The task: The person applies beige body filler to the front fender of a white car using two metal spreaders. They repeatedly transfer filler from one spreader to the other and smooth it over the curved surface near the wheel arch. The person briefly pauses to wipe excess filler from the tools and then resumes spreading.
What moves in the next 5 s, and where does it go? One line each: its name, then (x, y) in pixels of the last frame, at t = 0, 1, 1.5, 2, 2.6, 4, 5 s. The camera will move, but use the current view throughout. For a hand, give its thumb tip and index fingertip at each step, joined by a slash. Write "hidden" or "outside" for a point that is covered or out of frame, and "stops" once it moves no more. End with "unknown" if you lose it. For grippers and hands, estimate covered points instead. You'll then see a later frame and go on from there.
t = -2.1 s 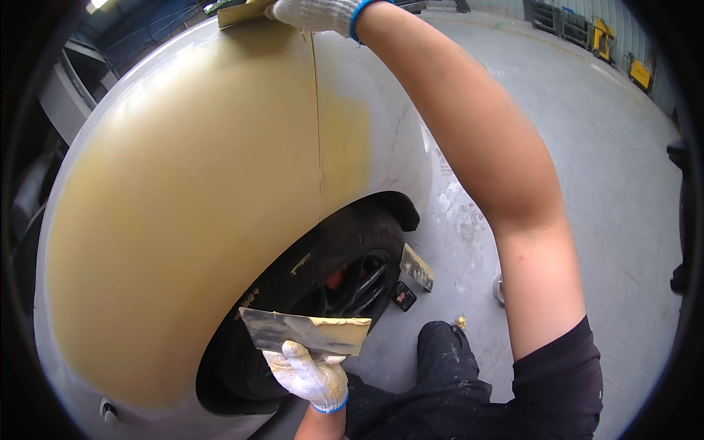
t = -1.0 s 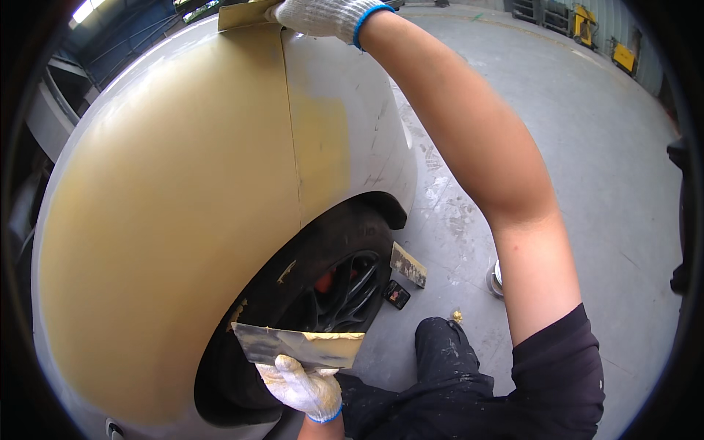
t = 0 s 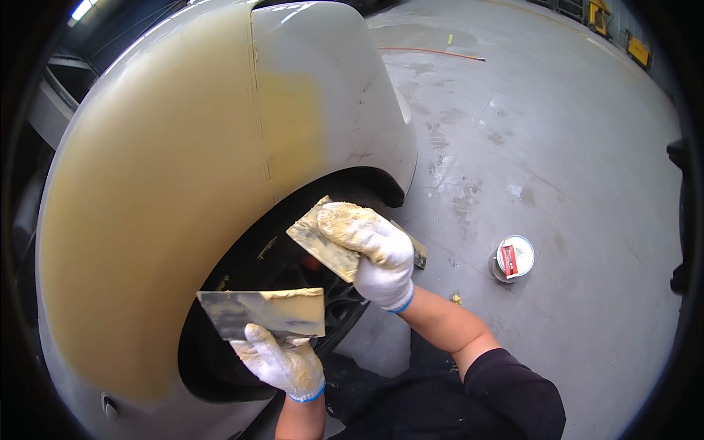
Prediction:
wide metal spreader with filler on its edge: (265, 313) (275, 309) (284, 288) (311, 209) (285, 288) (329, 323) (316, 328)
small filler-coated metal spreader: (327, 239) (216, 107) outside outside (402, 41) (303, 42) (317, 179)
left hand: (250, 330)/(243, 302) (255, 324)/(251, 297) (257, 308)/(253, 276) (259, 230)/(238, 195) (256, 309)/(253, 270) (309, 333)/(300, 300) (296, 336)/(294, 304)
right hand: (335, 240)/(325, 226) (251, 72)/(216, 74) outside outside (408, 28)/(396, 35) (291, 17)/(298, 30) (318, 166)/(330, 162)

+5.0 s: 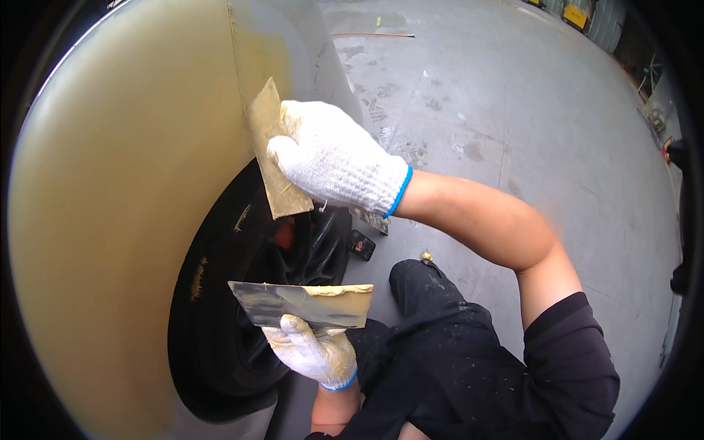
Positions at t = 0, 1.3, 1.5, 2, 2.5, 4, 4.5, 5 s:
wide metal spreader with filler on its edge: (304, 306) (327, 325) (327, 319) (297, 368) (266, 366) outside (287, 319) (335, 285)
small filler-coated metal spreader: (276, 151) (357, 170) (321, 177) (265, 201) (322, 335) (278, 425) (366, 237) (335, 145)
left hand: (286, 318)/(273, 287) (301, 332)/(292, 302) (296, 331)/(291, 303) (267, 376)/(265, 360) (242, 374)/(240, 352) (249, 439)/(240, 423) (260, 321)/(270, 303) (304, 282)/(313, 270)
right hand: (277, 136)/(286, 133) (371, 202)/(335, 147) (347, 206)/(317, 159) (264, 237)/(261, 194) (349, 353)/(294, 336) (287, 370)/(250, 351) (390, 257)/(340, 239) (354, 162)/(327, 150)

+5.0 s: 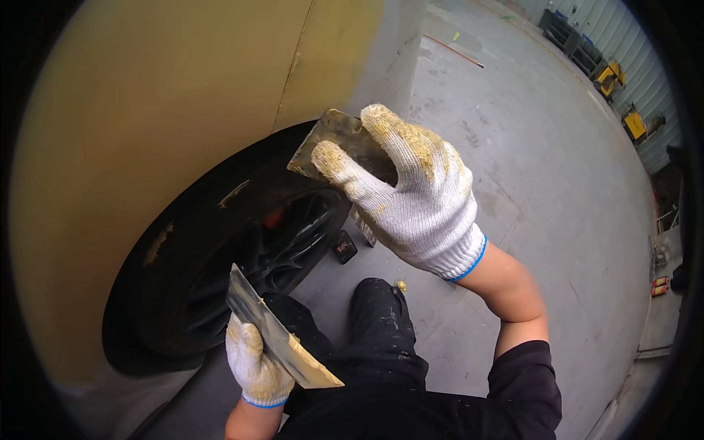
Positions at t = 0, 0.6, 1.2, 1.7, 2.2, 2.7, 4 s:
wide metal spreader with filler on its edge: (275, 335) (275, 335) (281, 332) (286, 323) (263, 292) (276, 310) (296, 329)
small filler-coated metal spreader: (342, 152) (315, 130) (317, 116) (325, 101) (356, 286) (318, 148) (348, 179)
left hand: (237, 319)/(254, 306) (238, 320)/(252, 307) (247, 316)/(262, 303) (248, 310)/(267, 292) (244, 295)/(261, 267) (240, 304)/(264, 284) (262, 315)/(277, 294)
right hand: (361, 185)/(326, 158) (346, 164)/(305, 139) (332, 144)/(331, 116) (370, 119)/(368, 93) (371, 330)/(334, 297) (334, 182)/(317, 160) (353, 216)/(336, 189)

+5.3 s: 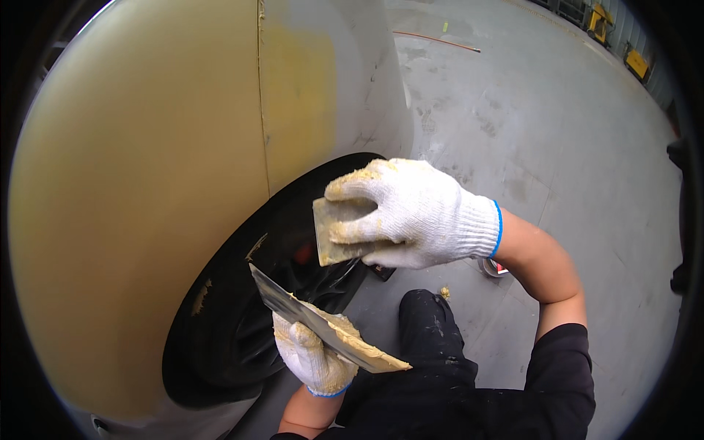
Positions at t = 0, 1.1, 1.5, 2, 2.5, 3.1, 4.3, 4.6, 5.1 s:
wide metal spreader with filler on its edge: (321, 327) (328, 290) (363, 301) (348, 331) (349, 331) (328, 352) (301, 328) (317, 320) (303, 338)
small filler-coated metal spreader: (349, 229) (393, 116) (411, 301) (431, 6) outside outside (382, 279) (368, 318) (314, 179)
left hand: (281, 323)/(303, 304) (295, 303)/(296, 272) (313, 315)/(322, 291) (315, 332)/(317, 304) (318, 335)/(316, 308) (300, 359)/(303, 323) (279, 323)/(294, 312) (297, 318)/(309, 304) (282, 332)/(296, 323)
right hand: (374, 254)/(345, 240) (405, 166)/(377, 118) (431, 318)/(396, 304) outside outside outside (373, 273)/(350, 254) (359, 310)/(347, 301) (318, 189)/(317, 163)

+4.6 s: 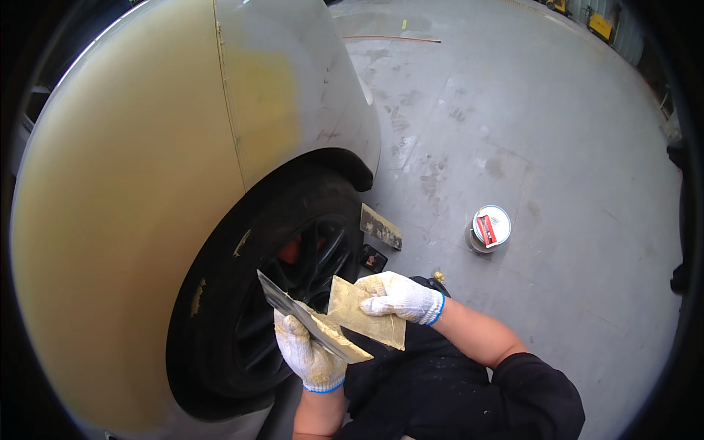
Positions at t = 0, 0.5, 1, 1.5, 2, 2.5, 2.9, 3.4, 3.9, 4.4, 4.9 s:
wide metal spreader with filler on its edge: (310, 320) (297, 342) (305, 347) (280, 350) (358, 315) (321, 306) (328, 301) (286, 264) (338, 242) (334, 236) (300, 195)
small filler-coated metal spreader: (366, 312) (290, 161) (274, 154) (327, 243) (374, 160) (266, 62) (263, 57) (365, 209) (279, 21) (286, 28) (378, 174)
left hand: (287, 320)/(300, 304) (273, 337)/(288, 326) (277, 346)/(291, 332) (256, 350)/(271, 329) (329, 311)/(329, 290) (288, 305)/(295, 287) (297, 299)/(299, 277) (256, 273)/(241, 242) (300, 247)/(295, 208) (296, 244)/(288, 213) (236, 226)/(252, 183)
right hand: (356, 305)/(341, 297) (294, 171)/(292, 144) (273, 147)/(272, 131) (326, 236)/(318, 234) (397, 153)/(365, 137) (297, 76)/(253, 69) (291, 73)/(250, 67) (422, 254)/(346, 227) (309, 47)/(270, 30) (314, 46)/(278, 32) (422, 206)/(355, 188)

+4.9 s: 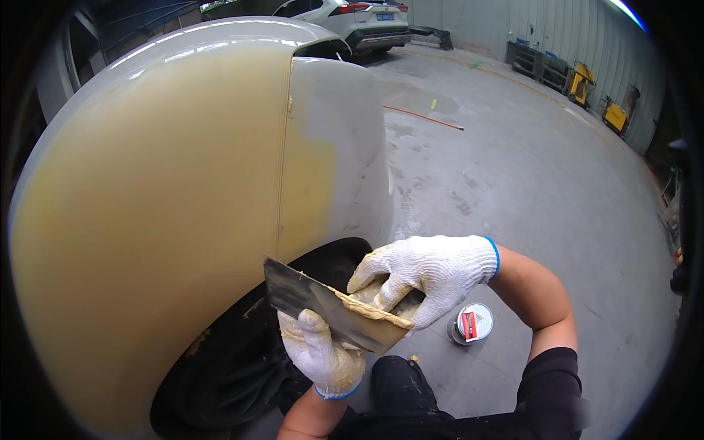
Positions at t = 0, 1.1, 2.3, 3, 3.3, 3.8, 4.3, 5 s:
wide metal spreader with filler on its edge: (333, 309) (358, 325) (360, 312) (323, 288) (266, 262) (338, 298) (331, 293) (244, 247)
small filler-coated metal spreader: (384, 300) (335, 120) (345, 75) (370, 81) (393, 223) (335, 9) (309, 14) (360, 300)
left hand: (292, 322)/(298, 288) (333, 332)/(319, 289) (332, 322)/(321, 270) (292, 293)/(286, 257) (225, 262)/(239, 221) (286, 296)/(303, 258) (282, 286)/(297, 254) (179, 256)/(221, 233)
right hand: (407, 325)/(367, 307) (350, 146)/(317, 124) (362, 111)/(330, 79) (371, 106)/(347, 81) (425, 281)/(363, 234) (349, 34)/(317, 11) (338, 29)/(306, 18) (406, 315)/(347, 264)

